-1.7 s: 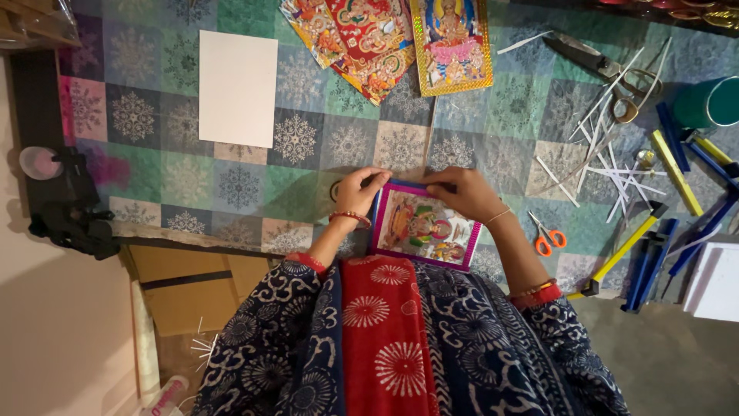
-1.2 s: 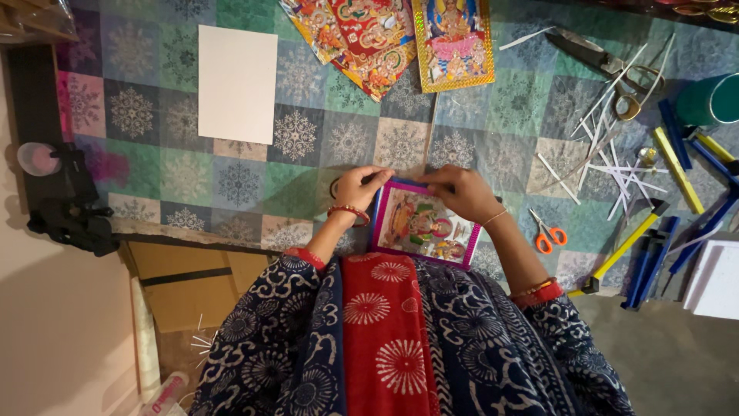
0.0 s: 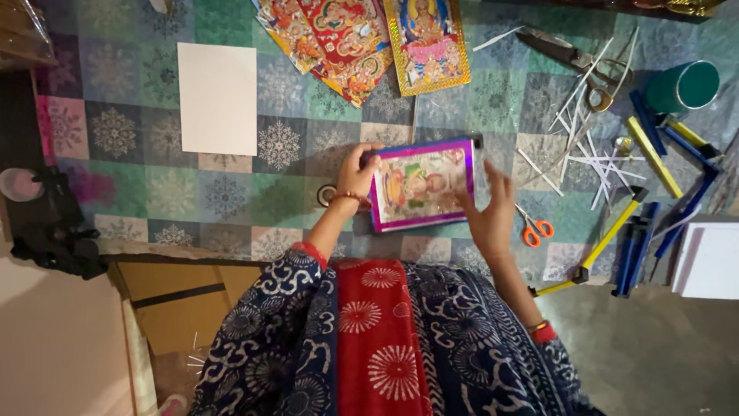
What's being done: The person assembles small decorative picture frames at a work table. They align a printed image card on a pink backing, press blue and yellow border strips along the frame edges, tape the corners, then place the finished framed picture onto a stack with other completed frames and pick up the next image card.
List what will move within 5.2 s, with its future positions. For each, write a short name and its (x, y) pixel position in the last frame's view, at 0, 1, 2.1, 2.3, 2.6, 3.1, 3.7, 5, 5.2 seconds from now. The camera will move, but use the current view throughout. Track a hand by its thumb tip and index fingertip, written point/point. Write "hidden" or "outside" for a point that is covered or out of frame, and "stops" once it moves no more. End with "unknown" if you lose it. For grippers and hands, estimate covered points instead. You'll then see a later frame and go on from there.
pink-bordered picture in blue frame: (424, 185) (423, 185) (443, 198) (439, 194) (435, 193) (444, 178) (450, 177) (460, 182) (456, 183)
short blue border strip: (647, 121) (647, 121) (647, 121) (647, 121) (647, 121) (647, 121) (651, 126) (613, 160) (613, 160)
long white paper strip: (677, 223) (677, 223) (677, 223) (677, 223) (677, 223) (677, 223) (677, 223) (677, 223) outside
left hand: (380, 156)/(381, 145) (389, 204)/(369, 188) (428, 242)/(419, 172) (455, 262)/(472, 203) (462, 201)/(455, 146) (480, 239)/(497, 167) (484, 234)/(507, 170) (497, 233)/(520, 152) (491, 231)/(518, 153)
right hand: (461, 191)/(487, 163) (477, 229)/(491, 205) (491, 239)/(504, 218) (489, 238)/(502, 219) (488, 238)/(501, 219) (570, 212)/(591, 200) (674, 142)/(687, 136) (660, 186)/(689, 175) (737, 202)/outside

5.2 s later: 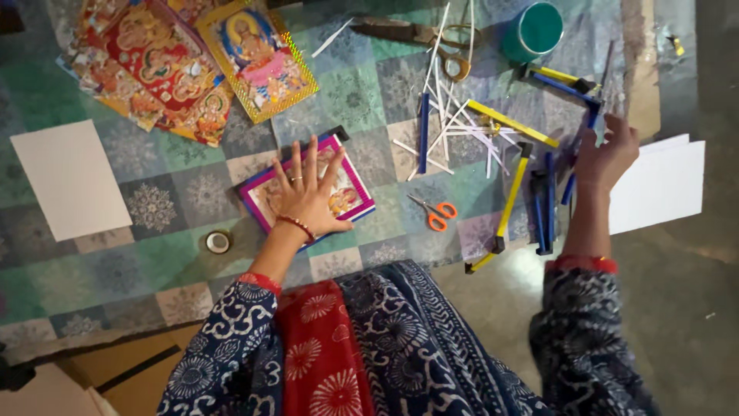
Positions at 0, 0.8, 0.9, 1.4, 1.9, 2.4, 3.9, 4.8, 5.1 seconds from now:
short blue border strip: (561, 87) (432, 148) (414, 155) (383, 172) (321, 158) (299, 179) (342, 192) (373, 168) (370, 167)
long blue strip with black corner: (581, 150) (472, 126) (446, 144) (433, 186) (485, 157) (623, 121) (577, 92) stops
black plastic corner piece: (583, 86) (583, 86) (583, 86) (583, 86) (583, 86) (583, 86) (407, 159) (380, 147) (380, 147)
long white paper strip: (605, 92) hidden hidden hidden hidden (592, 95) (578, 59) stops
left hand: (350, 232)/(340, 148) (409, 155)/(403, 128) (418, 156)/(419, 154) (388, 160)/(400, 168) (313, 148)/(318, 132) (290, 170)/(290, 153) (326, 187)/(322, 175) (343, 213)/(312, 135) (341, 228)/(318, 135)
right hand: (592, 130)/(607, 113) (466, 136)/(469, 112) (434, 153)/(436, 131) (422, 154)/(414, 141) (482, 111)/(470, 110) (650, 77)/(638, 74) (413, 169)/(417, 150) (358, 172)/(362, 159) (352, 166)/(358, 153)

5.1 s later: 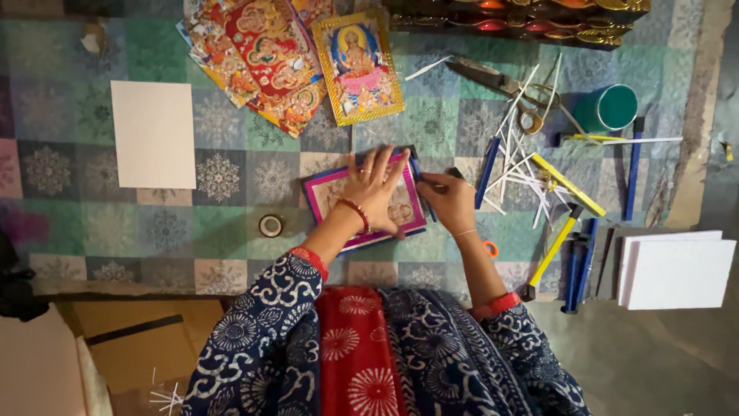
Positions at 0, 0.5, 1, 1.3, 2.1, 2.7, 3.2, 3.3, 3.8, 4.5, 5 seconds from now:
pink-bordered picture in blue frame: (364, 201) (364, 199) (368, 203) (369, 204) (370, 200) (369, 202) (377, 223) (377, 225) (376, 234) (377, 228) (386, 193)
short blue border strip: (424, 191) (420, 187) (421, 193) (423, 194) (426, 188) (425, 193) (429, 219) (428, 220) hidden hidden hidden
left hand: (398, 240)/(404, 151) (375, 230)/(322, 185) (349, 243)/(304, 201) (354, 247)/(307, 199) (386, 246)/(392, 161) (382, 251)/(399, 172) (384, 268)/(410, 202) (391, 272)/(391, 201) (317, 217)/(309, 207) (321, 213)/(311, 200) (333, 184)/(320, 161)
right hand: (421, 186)/(427, 175) (422, 185)/(429, 158) (424, 183)/(422, 156) (420, 186)/(424, 148) (422, 174)/(420, 140) (419, 175)/(419, 146) (415, 198)/(425, 169) (417, 201)/(425, 171) (417, 203)/(429, 177) (413, 203)/(424, 177) (421, 166)/(433, 138)

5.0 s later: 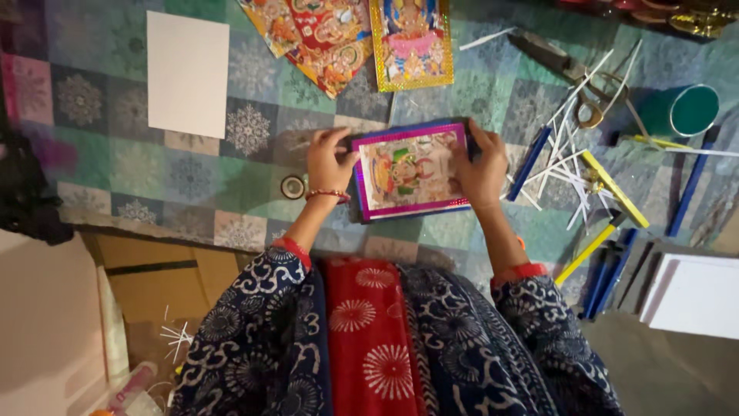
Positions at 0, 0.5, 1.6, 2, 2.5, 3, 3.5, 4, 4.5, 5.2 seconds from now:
pink-bordered picture in blue frame: (412, 171) (409, 170) (411, 166) (410, 168) (408, 170) (395, 183) (438, 160) (444, 168) (432, 176) (420, 185)
short blue border strip: hidden (467, 163) (467, 160) (468, 161) (465, 162) (449, 170) (457, 118) (473, 121) (477, 140) (460, 150)
black plastic corner piece: (497, 163) (497, 163) (480, 192) (474, 196) (470, 197) (459, 205) (510, 143) (513, 139) (503, 144) (481, 151)
left hand: (358, 154)/(348, 127) (442, 147)/(456, 109) (443, 216)/(475, 177) (446, 216)/(474, 178) (449, 215)/(471, 179) (413, 180)/(399, 128) (418, 147)/(405, 128) (467, 153)/(458, 92) (476, 160)/(481, 135) (469, 164)/(466, 137)
right hand: (455, 147)/(474, 118) (461, 214)/(487, 182) (494, 200)/(498, 189) (482, 204)/(484, 193) (478, 205)/(478, 196) (467, 210)/(468, 200) (518, 166)/(527, 143) (504, 157)/(512, 135) (500, 161)/(510, 136) (493, 165)/(495, 142)

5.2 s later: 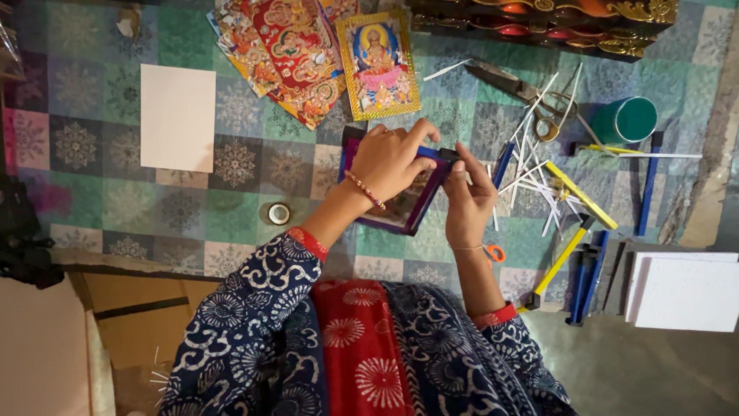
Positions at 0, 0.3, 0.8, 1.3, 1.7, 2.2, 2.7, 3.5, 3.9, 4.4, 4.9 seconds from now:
pink-bordered picture in blue frame: (393, 187) (391, 189) (387, 188) (388, 204) (398, 230) (395, 233) (398, 233) (395, 237) (390, 232) (398, 171) (425, 179)
short blue border strip: (426, 153) (422, 150) (419, 149) (405, 149) (374, 183) (373, 184) (375, 188) hidden hidden (406, 154) (457, 168)
black plastic corner piece: (449, 156) (445, 154) (440, 151) (424, 145) (393, 170) (393, 172) (392, 177) (383, 178) (379, 178) (439, 149) (478, 166)
left hand: (435, 163)/(429, 138) (433, 162)/(427, 142) (427, 159)/(429, 145) (416, 155)/(417, 137) (392, 180)/(395, 159) (394, 182)/(394, 163) (388, 189)/(390, 171) (380, 188)/(382, 185) (373, 181)/(375, 176) (416, 162)/(417, 145) (455, 175)/(454, 159)
right hand: (458, 164)/(458, 144) (455, 169)/(459, 148) (436, 170)/(454, 146) (426, 161)/(434, 147) (407, 184)/(408, 170) (405, 185)/(406, 175) (401, 190)/(402, 170) (387, 208)/(387, 178) (383, 193)/(377, 168) (446, 157)/(446, 132) (489, 167)/(487, 154)

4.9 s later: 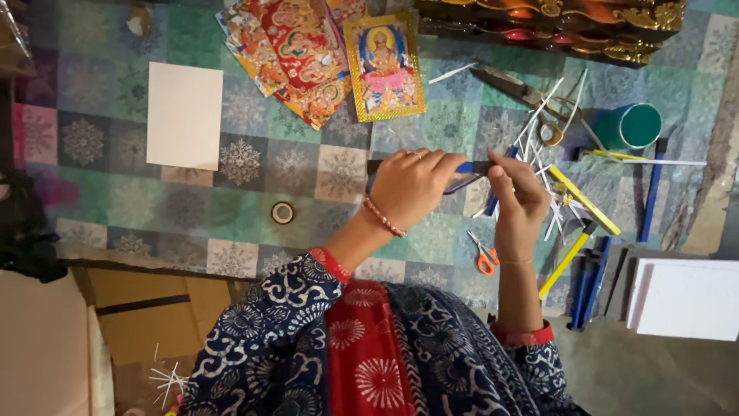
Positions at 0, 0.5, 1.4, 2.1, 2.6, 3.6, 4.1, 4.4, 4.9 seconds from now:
pink-bordered picture in blue frame: (430, 178) (429, 183) (418, 185) (418, 205) (411, 218) (409, 241) stops
short blue border strip: (462, 168) (462, 173) (366, 166) hidden hidden hidden hidden hidden hidden
black plastic corner piece: (483, 166) (480, 173) (365, 208) hidden hidden hidden hidden hidden hidden
left hand: (460, 174)/(459, 158) (456, 179)/(460, 162) (376, 150)/(369, 139) (376, 165)/(376, 165) (372, 173)/(370, 167) (380, 198)/(375, 198) (379, 205)/(377, 203) (378, 196)/(381, 193) (370, 202)/(382, 197)
right hand: (494, 168)/(492, 154) (493, 175)/(491, 163) (446, 232)/(490, 188) (478, 190)/(473, 184) (473, 202)/(465, 202) (452, 231)/(454, 215) (441, 236)/(448, 216) (441, 234)/(451, 216) (454, 220)/(449, 205)

